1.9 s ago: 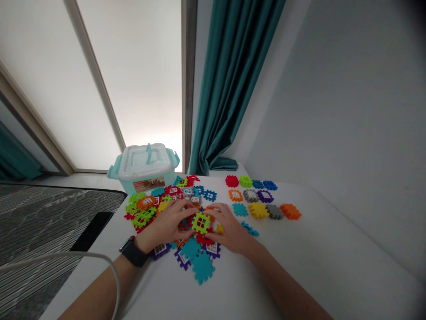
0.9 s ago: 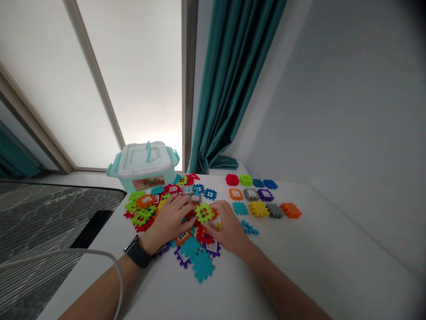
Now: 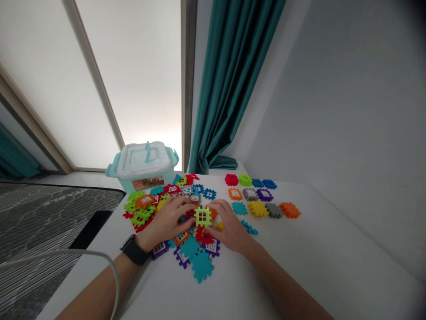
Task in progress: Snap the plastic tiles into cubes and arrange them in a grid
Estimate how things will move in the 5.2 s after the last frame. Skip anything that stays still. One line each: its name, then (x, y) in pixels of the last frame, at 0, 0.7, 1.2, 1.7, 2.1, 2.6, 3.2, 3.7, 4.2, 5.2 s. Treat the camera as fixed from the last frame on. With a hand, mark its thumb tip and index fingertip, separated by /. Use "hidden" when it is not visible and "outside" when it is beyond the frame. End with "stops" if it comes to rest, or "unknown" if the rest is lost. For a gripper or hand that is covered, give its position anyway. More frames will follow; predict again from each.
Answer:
left hand: (193, 218)/(196, 211) (195, 225)/(197, 210) (192, 221)/(194, 206) (197, 218)/(197, 217) (197, 227)/(202, 208) (199, 225)/(200, 213) (197, 216)/(198, 214) (199, 221)/(200, 214) (195, 220)/(197, 204) (199, 223)/(199, 208)
right hand: (208, 227)/(205, 208) (207, 226)/(205, 209) (211, 221)/(205, 210) (214, 218)/(209, 217) (216, 211)/(217, 215) (214, 211)/(216, 218) (217, 216)/(211, 215) (216, 221)/(207, 221) (212, 221)/(206, 214) (206, 223)/(205, 204)

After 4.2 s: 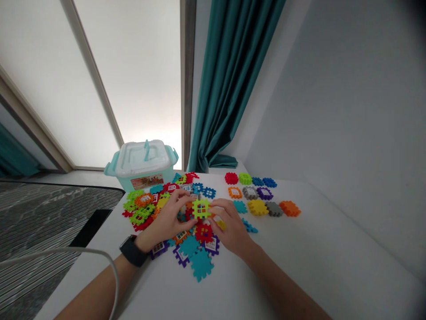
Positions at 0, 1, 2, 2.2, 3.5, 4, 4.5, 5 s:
lime green window tile: (201, 209) (206, 212) (224, 203) (232, 202) (249, 175) stops
left hand: (195, 219)/(197, 203) (198, 222)/(199, 207) (217, 213)/(217, 198) (226, 211)/(225, 197) (225, 207)/(226, 203) stops
right hand: (211, 219)/(206, 212) (205, 222)/(205, 202) (228, 213)/(224, 205) (236, 212)/(232, 204) (253, 179)/(251, 175) (251, 180)/(248, 176) stops

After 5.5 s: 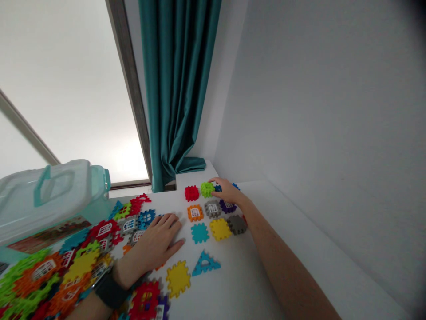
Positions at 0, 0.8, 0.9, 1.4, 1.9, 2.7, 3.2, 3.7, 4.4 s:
blue window tile: (157, 230) (157, 230) (157, 230) (157, 230) (155, 231) (116, 298) (118, 309) (127, 299) (123, 318)
left hand: (182, 241)/(183, 231) (176, 235)/(179, 225) (173, 233)/(175, 224) (147, 239)/(151, 232) (136, 260)/(142, 250) (136, 288)/(138, 255) (139, 294)/(140, 259) (143, 289)/(143, 256) (142, 300)/(152, 266)
right hand: (214, 193)/(208, 184) (204, 198)/(198, 190) (201, 202)/(194, 193) (172, 228)/(166, 222) (166, 231)/(164, 225) (149, 281)/(139, 276) (152, 285)/(146, 259) (151, 286)/(149, 260) (156, 280)/(148, 279)

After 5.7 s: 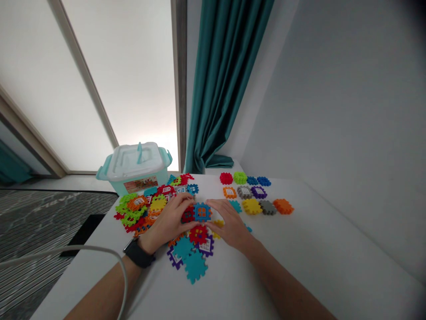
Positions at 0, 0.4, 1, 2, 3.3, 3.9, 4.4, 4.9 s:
blue window tile: (202, 212) (200, 210) (204, 213) (205, 212) (210, 210) (237, 200) (252, 196) (265, 180)
left hand: (197, 221)/(198, 204) (195, 219)/(196, 202) (196, 213)/(197, 215) (197, 213)/(197, 214) (201, 218)/(202, 203) (230, 208)/(231, 193) (242, 203)/(245, 189) (221, 197)/(221, 201)
right hand: (205, 223)/(204, 204) (210, 218)/(207, 208) (214, 213)/(214, 215) (215, 213)/(210, 213) (210, 218)/(210, 202) (240, 208)/(236, 199) (258, 205)/(252, 194) (264, 186)/(262, 177)

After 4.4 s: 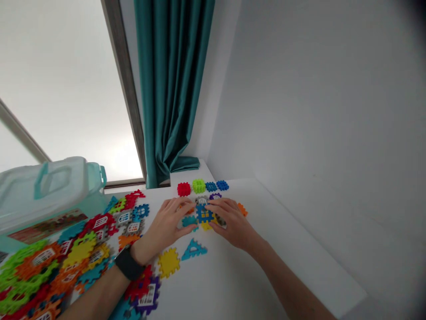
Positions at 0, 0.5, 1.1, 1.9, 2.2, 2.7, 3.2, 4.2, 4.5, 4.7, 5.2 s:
blue window tile: (204, 212) (221, 186) (213, 183) (212, 185) stops
left hand: (194, 223)/(197, 207) (174, 218)/(174, 221) (171, 223)/(176, 222) (170, 221)/(175, 224) (169, 221)/(175, 223) (170, 221)/(176, 223) (171, 220)/(175, 223) (151, 217)/(155, 213) (123, 228)/(131, 222) (112, 236)/(121, 227) (111, 245)/(120, 235)
right hand: (212, 221)/(205, 211) (220, 193)/(218, 184) (217, 187)/(213, 179) (216, 190)/(212, 182) (216, 190)/(212, 183) (216, 191)/(212, 182) (214, 190)/(210, 182) (200, 197)/(194, 191) (184, 202)/(177, 197) (171, 207)/(164, 202) (140, 236)/(133, 230)

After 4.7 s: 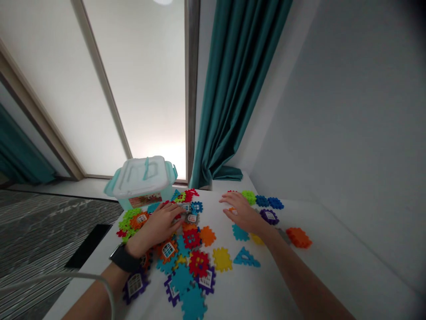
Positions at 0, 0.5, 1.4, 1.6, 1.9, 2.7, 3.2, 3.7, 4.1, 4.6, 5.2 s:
gray tile with white window: (192, 218) (192, 218) (195, 220) (192, 225) (193, 236) (200, 236) stops
left hand: (181, 220)/(186, 215) (179, 226)/(184, 221) (183, 228)/(189, 212) (183, 226)/(189, 214) (185, 232)/(192, 228) (198, 247)/(198, 224) (196, 241)/(194, 224) stops
right hand: (225, 210)/(218, 204) (198, 227)/(192, 221) (200, 227)/(196, 218) (201, 232)/(196, 221) (204, 244)/(200, 230) (209, 240)/(209, 245) (209, 240)/(209, 232) (207, 246)/(203, 234) (210, 244)/(204, 232) (210, 244)/(206, 229) (211, 242)/(208, 227)

